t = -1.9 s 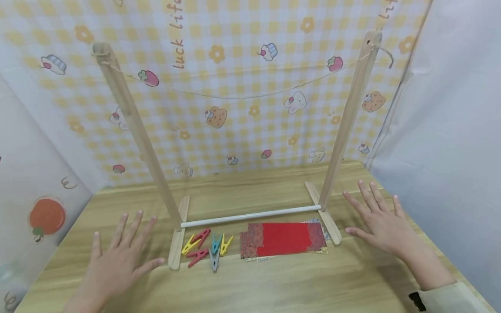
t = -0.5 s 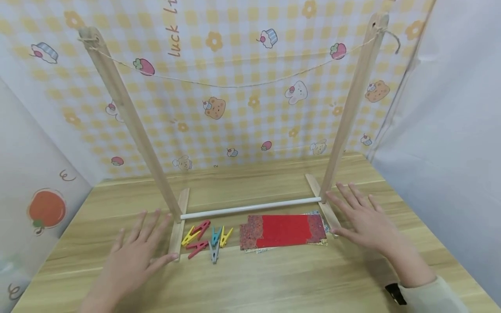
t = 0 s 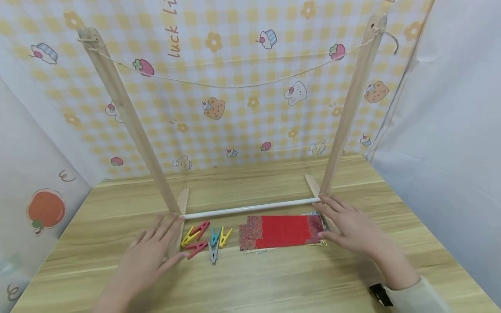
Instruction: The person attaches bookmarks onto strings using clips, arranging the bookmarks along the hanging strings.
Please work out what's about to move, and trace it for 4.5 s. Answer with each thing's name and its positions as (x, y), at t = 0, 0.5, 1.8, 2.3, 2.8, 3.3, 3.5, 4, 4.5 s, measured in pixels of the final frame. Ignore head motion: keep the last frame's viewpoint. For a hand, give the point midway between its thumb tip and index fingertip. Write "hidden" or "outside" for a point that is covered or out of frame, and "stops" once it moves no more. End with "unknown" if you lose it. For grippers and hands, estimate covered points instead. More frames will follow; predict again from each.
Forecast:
red bookmark with dark patterned ends: (284, 230) (284, 230) (274, 229) (276, 230) (278, 231) (278, 230) (278, 229) (280, 232) (283, 232)
left hand: (182, 236) (190, 233) (198, 238) (198, 239) (197, 238) (195, 237) (195, 236) stops
right hand: (313, 221) (295, 220) (265, 229) (271, 232) (275, 233) (277, 232) (276, 229) stops

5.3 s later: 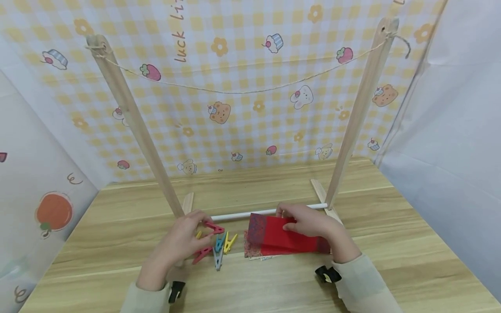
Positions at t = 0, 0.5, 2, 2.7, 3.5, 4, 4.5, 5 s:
red bookmark with dark patterned ends: (287, 235) (288, 226) (297, 196) (310, 180) (328, 154) (341, 142) (347, 134) (349, 128)
red plastic clothespin: (214, 228) (225, 228) (237, 184) (256, 141) (305, 86) (326, 67) (341, 49) (349, 45)
left hand: (209, 233) (220, 232) (233, 185) (254, 142) (308, 87) (331, 61) (348, 42) (357, 35)
right hand: (278, 226) (283, 218) (300, 190) (316, 174) (337, 147) (352, 133) (359, 124) (360, 118)

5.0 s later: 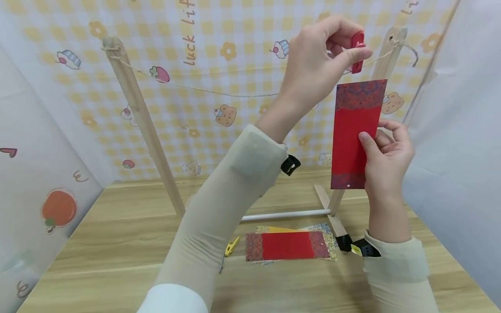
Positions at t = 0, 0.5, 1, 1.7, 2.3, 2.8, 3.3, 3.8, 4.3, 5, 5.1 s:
red plastic clothespin: (358, 52) (357, 58) (361, 63) (365, 69) (362, 73) stops
left hand: (366, 43) (364, 49) (367, 54) (373, 60) (368, 57) (361, 53) (361, 59) (358, 78) (352, 103) (316, 125) (310, 128)
right hand: (367, 124) (367, 121) (369, 118) (369, 116) (369, 121) (369, 126) (371, 130) (381, 137) (381, 147) (349, 164) (342, 167)

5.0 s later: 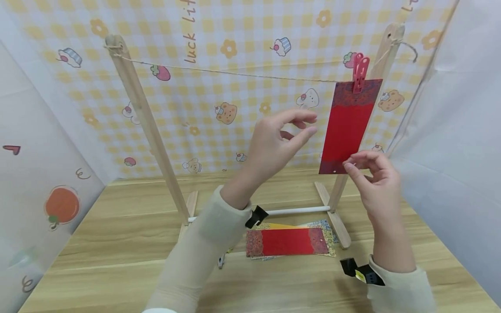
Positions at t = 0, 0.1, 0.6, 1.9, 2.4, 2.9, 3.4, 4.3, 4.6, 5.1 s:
left hand: (316, 123) (309, 125) (276, 137) (220, 182) (197, 201) (195, 224) (197, 240) (200, 254) (198, 256) (198, 262)
right hand: (348, 161) (341, 164) (315, 176) (274, 206) (261, 221) (258, 230) (257, 237) (258, 244) stops

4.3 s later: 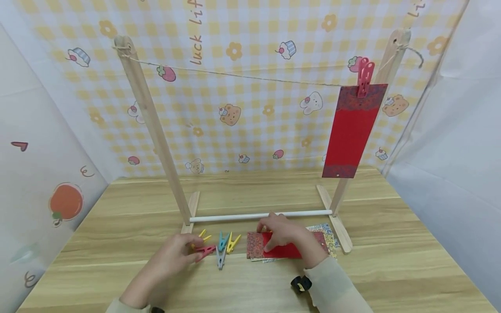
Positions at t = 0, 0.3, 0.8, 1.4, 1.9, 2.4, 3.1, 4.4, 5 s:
red bookmark with dark patterned ends: (284, 250) (284, 250) (284, 252) (285, 252) (288, 250) (291, 247) (293, 240) (293, 226) (293, 212)
red plastic clothespin: (207, 251) (206, 252) (206, 252) (206, 253) (205, 253) (208, 245) (215, 239) (232, 215) (236, 204)
left hand: (201, 254) (199, 256) (199, 262) (196, 265) (196, 263) (198, 252) (207, 245) (228, 218) (230, 204)
right hand: (259, 245) (259, 247) (260, 248) (261, 246) (264, 241) (268, 236) (273, 229) (277, 215) (280, 200)

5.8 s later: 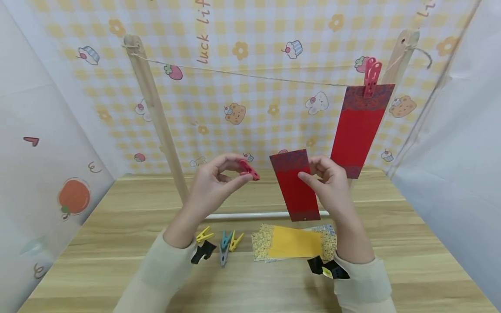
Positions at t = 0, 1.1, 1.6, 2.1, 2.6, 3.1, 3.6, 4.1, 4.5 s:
red bookmark with dark patterned ends: (297, 185) (315, 158) (319, 154) (324, 149) (322, 144) (324, 145) (326, 143) (327, 142) (328, 140)
red plastic clothespin: (250, 170) (273, 126) (281, 100) (294, 80) (312, 69) (332, 65) (334, 70) (341, 73) (341, 80)
left hand: (246, 172) (273, 126) (280, 96) (296, 75) (317, 64) (338, 59) (341, 62) (349, 65) (348, 71)
right hand: (299, 171) (329, 137) (334, 128) (340, 120) (339, 116) (340, 114) (341, 115) (343, 114) (345, 113)

